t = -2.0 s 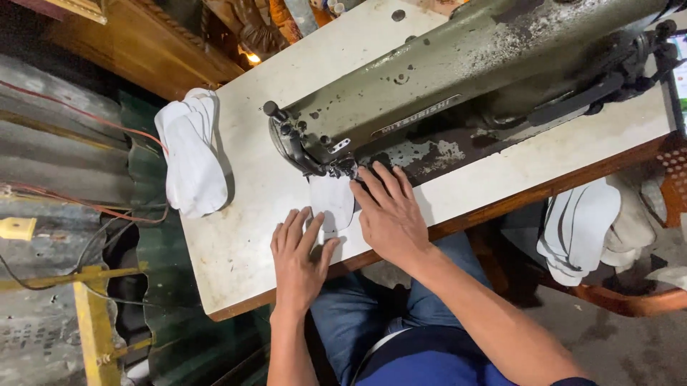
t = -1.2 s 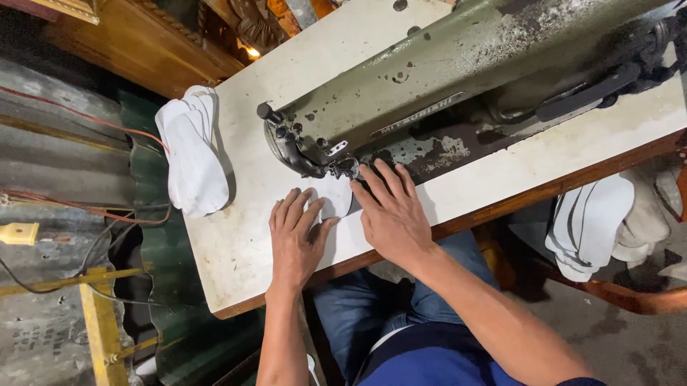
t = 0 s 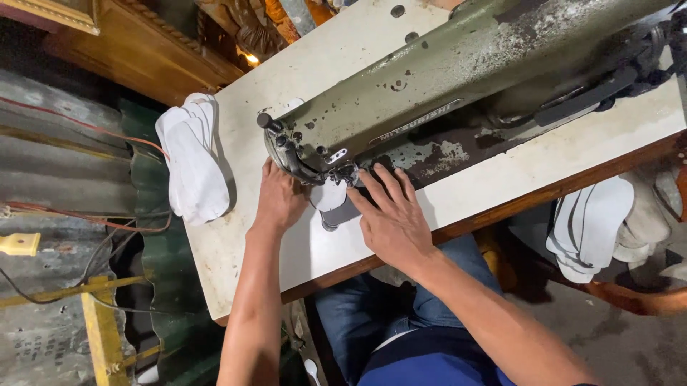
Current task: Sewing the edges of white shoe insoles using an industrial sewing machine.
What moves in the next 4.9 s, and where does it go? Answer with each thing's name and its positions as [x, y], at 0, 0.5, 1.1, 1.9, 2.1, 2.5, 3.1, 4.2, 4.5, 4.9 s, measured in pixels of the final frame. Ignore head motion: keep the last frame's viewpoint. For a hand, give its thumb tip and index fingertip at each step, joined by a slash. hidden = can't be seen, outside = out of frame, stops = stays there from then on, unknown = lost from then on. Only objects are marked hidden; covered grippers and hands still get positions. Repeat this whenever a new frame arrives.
white shoe insole: [322, 190] [322, 192] [317, 190] [299, 197] [295, 203] [307, 223] [330, 237] [340, 229] [341, 225] [340, 218]
left hand: [306, 183]/[308, 165] [306, 185]/[304, 155] [302, 187]/[296, 175] [303, 220]/[292, 199] [304, 231]/[294, 209] [315, 259]/[295, 240] [355, 295]/[333, 269] [363, 279]/[351, 260] [364, 275]/[353, 257] [368, 267]/[358, 250]

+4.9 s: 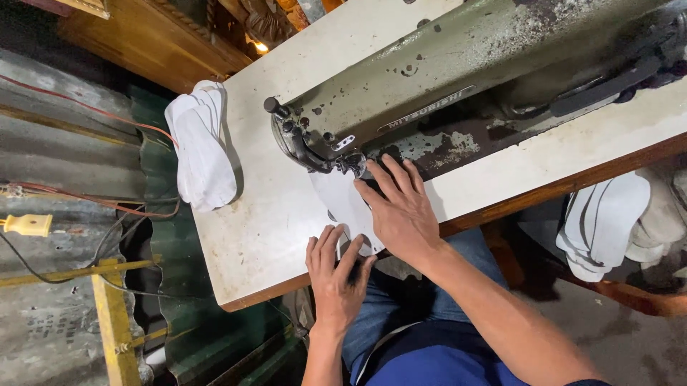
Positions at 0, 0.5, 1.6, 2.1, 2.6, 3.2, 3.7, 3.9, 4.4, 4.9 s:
white shoe insole: [345, 206] [344, 201] [344, 193] [341, 188] [338, 186] [337, 183] [337, 181] [336, 181] [331, 180] [327, 174]
white shoe insole: [619, 220] [619, 220] [619, 220] [619, 220] [619, 220] [619, 220] [619, 220] [619, 220] [633, 211] [619, 207]
left hand: [372, 255]/[362, 239] [372, 248]/[363, 232] [367, 233]/[358, 215] [360, 228]/[351, 210] [354, 222]/[346, 203] [348, 214]/[339, 193] [341, 207]/[336, 186] [343, 204]/[335, 180] [340, 201]/[332, 176] [325, 193]/[322, 169]
right hand: [376, 202]/[358, 183] [375, 202]/[357, 182] [374, 203]/[360, 182] [374, 203]/[361, 183] [373, 203]/[360, 183] [374, 201]/[359, 182] [374, 204]/[364, 182] [398, 226]/[384, 209] [589, 244]/[620, 226] [590, 246]/[615, 241]

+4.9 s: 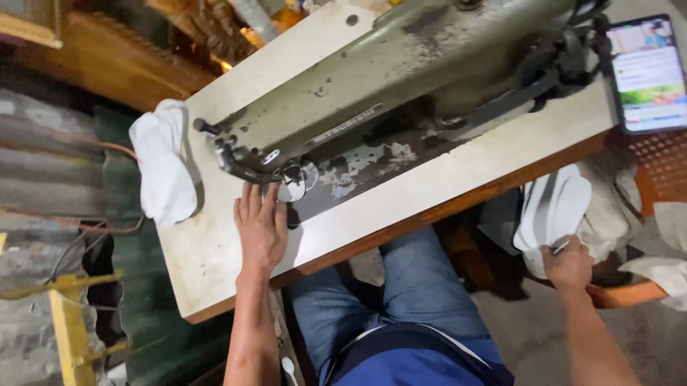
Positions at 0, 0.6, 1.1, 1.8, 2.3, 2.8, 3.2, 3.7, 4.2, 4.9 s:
white shoe insole: [287, 187] [285, 184] [281, 182] [246, 140] stops
white shoe insole: [567, 209] [562, 215] [503, 248] [293, 286] [313, 248] [310, 240] [309, 237] [307, 230] [300, 230] [297, 229]
left hand: [279, 206]/[277, 183] [287, 218]/[273, 190] [296, 228]/[271, 199] [298, 281]/[288, 264] [304, 259]/[295, 225] [305, 252]/[290, 221] [314, 255]/[292, 225] [310, 268]/[294, 235] [314, 277]/[297, 245] [272, 229]/[266, 202]
right hand: [543, 247]/[565, 241] [572, 256]/[577, 244] [485, 311]/[489, 303] [330, 347]/[341, 346] [340, 293]/[348, 293] [338, 282]/[345, 282] [337, 279]/[342, 278] [332, 275]/[336, 273] [337, 268]/[340, 257] [311, 220]/[314, 199]

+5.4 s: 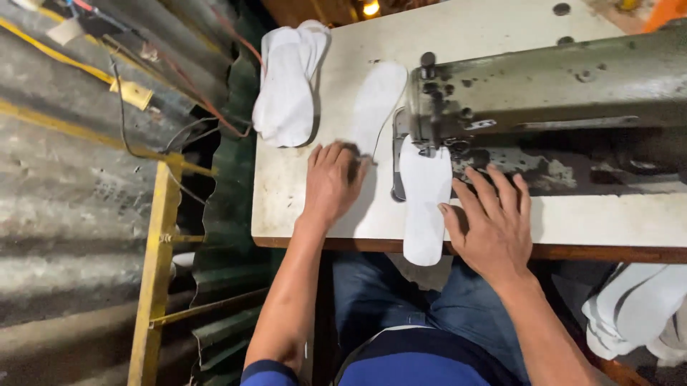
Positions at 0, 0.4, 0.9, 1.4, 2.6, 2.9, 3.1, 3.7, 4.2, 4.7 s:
white shoe insole: [375, 109] [352, 157] [368, 152] [368, 155] [304, 98] stops
white shoe insole: [425, 200] [421, 198] [422, 196] [429, 193] [436, 187] [438, 191] [433, 189] [428, 180] [438, 182] [435, 179]
left hand: [371, 165]/[356, 158] [347, 220]/[342, 206] [360, 206]/[354, 186] [364, 197]/[342, 175] [413, 216]/[401, 168] [436, 251]/[429, 206] [427, 244]/[418, 206] [407, 231]/[398, 193] [423, 231]/[414, 197] [424, 230]/[408, 189]
right hand: [443, 206]/[455, 183] [437, 208]/[450, 188] [431, 218]/[443, 193] [437, 216]/[451, 189] [445, 210]/[456, 183] [453, 210]/[461, 185] [451, 215]/[458, 183] [463, 217]/[470, 188] [460, 218]/[467, 187] [458, 204]/[462, 178]

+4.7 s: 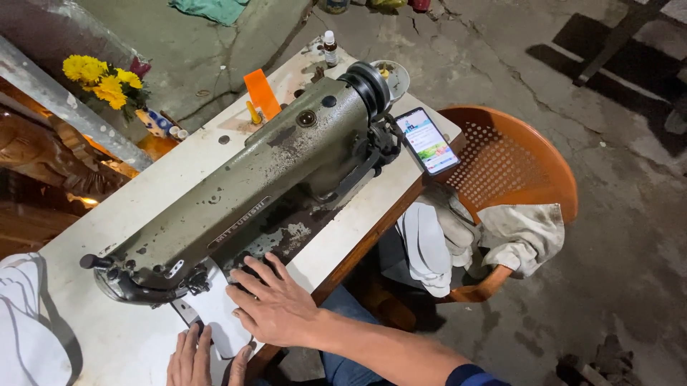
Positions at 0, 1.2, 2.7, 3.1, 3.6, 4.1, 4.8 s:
white shoe insole: [216, 306] [214, 297] [201, 306] [205, 301] [201, 303] stops
left hand: [248, 347]/[207, 329] [240, 337]/[201, 326] [233, 330]/[185, 307] [181, 307]/[177, 284] [171, 296]/[170, 278] [166, 297]/[166, 280] [177, 293]/[168, 274]
right hand: [238, 314]/[230, 290] [239, 317]/[230, 290] [224, 318]/[218, 295] [222, 321]/[217, 295] [219, 324]/[215, 293] [222, 325]/[218, 294] [216, 327]/[212, 296]

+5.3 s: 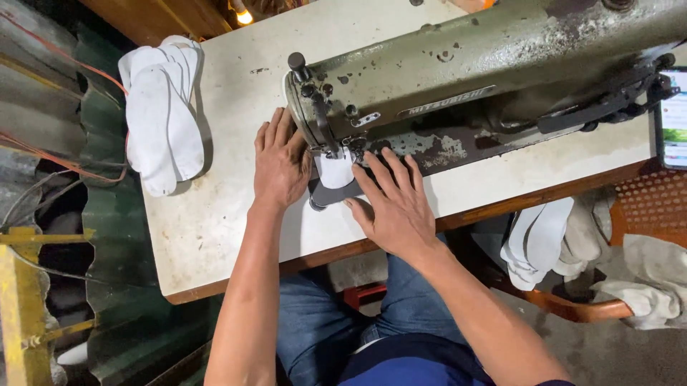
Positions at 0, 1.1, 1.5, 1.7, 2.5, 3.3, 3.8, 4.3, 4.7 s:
white shoe insole: [332, 163] [332, 160] [325, 159] [323, 160] [296, 131] [308, 193] [337, 218] [342, 214] [344, 207]
left hand: [313, 144]/[313, 123] [310, 155]/[310, 130] [306, 152]/[304, 136] [302, 154]/[300, 145] [302, 153]/[292, 124] [329, 232]/[313, 204] [361, 284]/[336, 243] [358, 274]/[342, 244] [361, 267]/[342, 235]
right hand: [347, 200]/[353, 168] [350, 194]/[357, 165] [355, 195]/[360, 161] [358, 194]/[363, 165] [354, 192]/[357, 164] [358, 192]/[359, 160] [365, 193]/[353, 164] stops

